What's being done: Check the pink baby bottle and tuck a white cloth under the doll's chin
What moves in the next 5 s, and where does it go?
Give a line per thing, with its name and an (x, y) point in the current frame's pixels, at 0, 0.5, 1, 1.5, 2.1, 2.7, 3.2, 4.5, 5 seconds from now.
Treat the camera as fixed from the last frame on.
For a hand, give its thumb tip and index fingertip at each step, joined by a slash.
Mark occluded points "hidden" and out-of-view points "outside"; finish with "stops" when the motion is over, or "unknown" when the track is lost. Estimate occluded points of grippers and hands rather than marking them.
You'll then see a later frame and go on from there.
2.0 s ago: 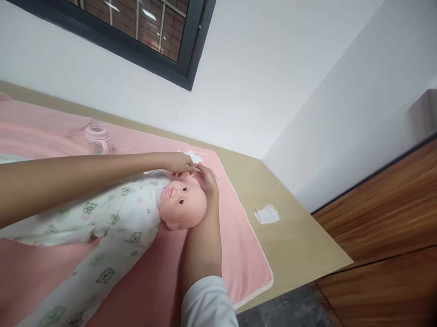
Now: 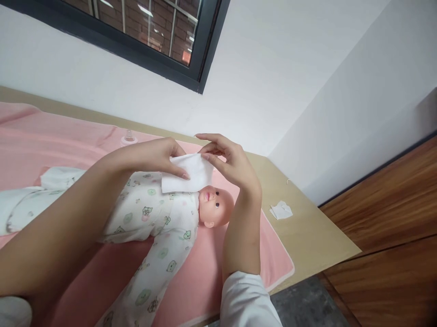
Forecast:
white cloth: (187, 174) (197, 157) (193, 187) (197, 200) (199, 198) (200, 194) (201, 192) (203, 189) (204, 188)
left hand: (190, 177)/(179, 176) (207, 162)/(207, 154) (203, 182)/(188, 178) (202, 197)/(192, 190) (198, 195)/(192, 190) (196, 193)/(192, 190) (196, 191)/(195, 190) (200, 186)/(201, 188) (199, 184)/(201, 187)
right hand: (204, 153)/(194, 137) (205, 148)/(202, 122) (227, 158)/(226, 146) (218, 174)/(215, 169) stops

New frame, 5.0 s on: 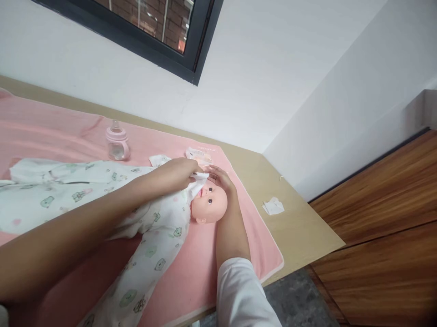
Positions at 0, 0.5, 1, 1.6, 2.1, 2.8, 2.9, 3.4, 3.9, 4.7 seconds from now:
left hand: (192, 180)/(194, 182) (190, 190)/(188, 192) (195, 183)/(191, 187) (193, 180)/(193, 183) (192, 180)/(192, 184) (190, 192)/(189, 195) stops

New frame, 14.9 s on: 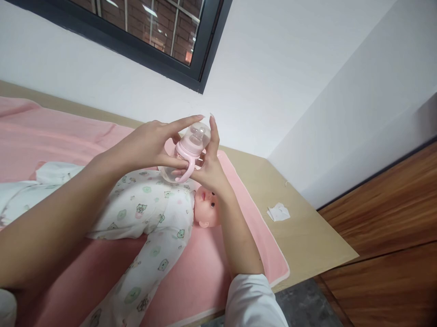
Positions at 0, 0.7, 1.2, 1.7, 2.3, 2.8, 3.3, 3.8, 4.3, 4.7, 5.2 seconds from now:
pink baby bottle: (187, 153) (235, 154) (232, 171) stops
left hand: (191, 161)/(199, 116) (217, 263)/(232, 248) unknown
right hand: (173, 169)/(208, 113) (226, 156)/(247, 139) (231, 175)/(240, 159) (231, 175)/(240, 159) (231, 174)/(240, 159) (231, 174)/(240, 159) (232, 174)/(240, 159) (232, 175)/(239, 159) (228, 176)/(245, 161) (232, 176)/(244, 165) (236, 186)/(234, 183)

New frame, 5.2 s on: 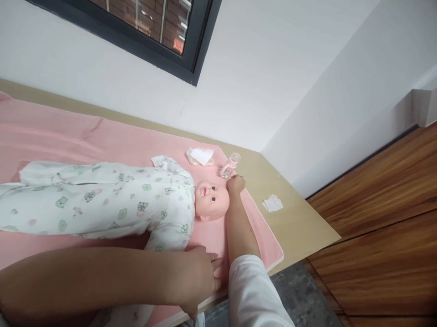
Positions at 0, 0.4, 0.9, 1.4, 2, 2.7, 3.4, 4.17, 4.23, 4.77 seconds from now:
right hand: (233, 180)/(231, 177) (233, 179)/(231, 177) (233, 179)/(230, 176) (233, 179)/(230, 176) (234, 179)/(231, 176) (234, 179)/(231, 176) (234, 179)/(231, 175) (234, 178)/(234, 173) (234, 178)/(234, 173) (238, 171)/(238, 166)

